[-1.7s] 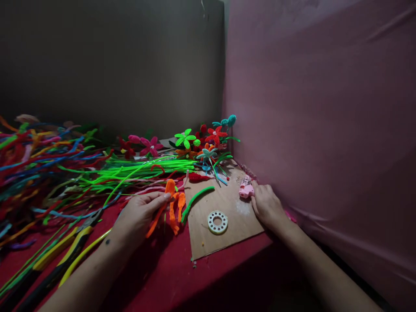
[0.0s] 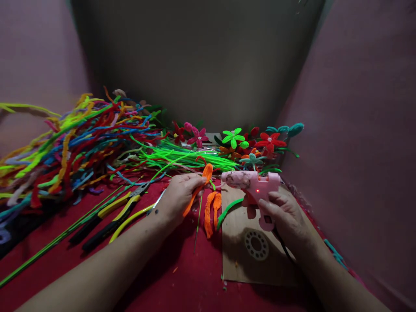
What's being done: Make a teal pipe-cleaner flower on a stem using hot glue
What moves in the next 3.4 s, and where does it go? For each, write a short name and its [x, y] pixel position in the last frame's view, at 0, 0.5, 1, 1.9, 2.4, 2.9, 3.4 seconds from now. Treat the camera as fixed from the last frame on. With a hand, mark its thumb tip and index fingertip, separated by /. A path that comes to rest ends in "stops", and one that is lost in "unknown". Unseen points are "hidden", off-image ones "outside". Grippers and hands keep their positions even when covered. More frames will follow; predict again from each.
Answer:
right hand: [255, 199]/[251, 210] [259, 196]/[249, 200] [258, 197]/[252, 205] [258, 199]/[254, 206] [258, 201]/[254, 207] [258, 204]/[253, 206] [259, 202]/[252, 210]

